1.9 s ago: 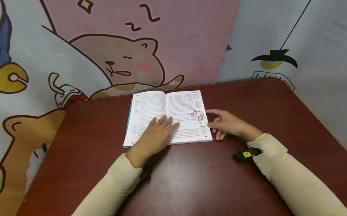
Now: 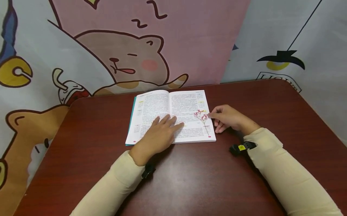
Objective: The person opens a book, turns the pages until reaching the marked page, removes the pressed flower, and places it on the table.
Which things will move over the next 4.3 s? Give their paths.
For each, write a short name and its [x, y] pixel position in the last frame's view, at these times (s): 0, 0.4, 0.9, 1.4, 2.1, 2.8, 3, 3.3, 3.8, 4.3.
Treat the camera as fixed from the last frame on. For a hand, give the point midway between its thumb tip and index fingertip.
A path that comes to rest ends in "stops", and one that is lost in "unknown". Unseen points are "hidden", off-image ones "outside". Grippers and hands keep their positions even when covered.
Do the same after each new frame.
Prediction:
pink pressed flower sprig: [203, 118] [202, 117] [203, 118] [204, 117] [206, 116] [213, 110] [215, 110] [216, 110] [217, 113] [219, 113]
right hand: [213, 117] [213, 119] [213, 119] [213, 119] [215, 116] [223, 109] [224, 109] [225, 109] [227, 113] [228, 113]

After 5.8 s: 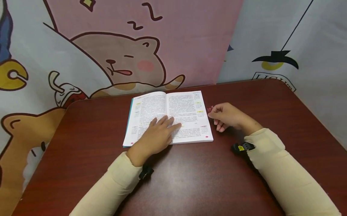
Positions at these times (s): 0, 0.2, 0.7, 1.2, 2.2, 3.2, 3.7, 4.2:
right hand: [214, 117] [212, 120] [212, 124] stops

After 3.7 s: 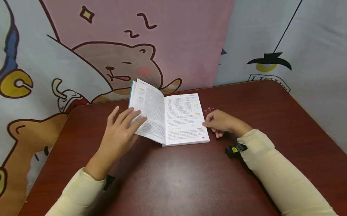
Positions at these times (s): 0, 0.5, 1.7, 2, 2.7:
paperback book with teal and white cover: [165, 118] [168, 118] [177, 117] [179, 117] [180, 114]
left hand: [143, 123] [151, 120] [182, 121] [190, 120] [199, 124]
right hand: [209, 127] [209, 126] [209, 127] [209, 127] [222, 122]

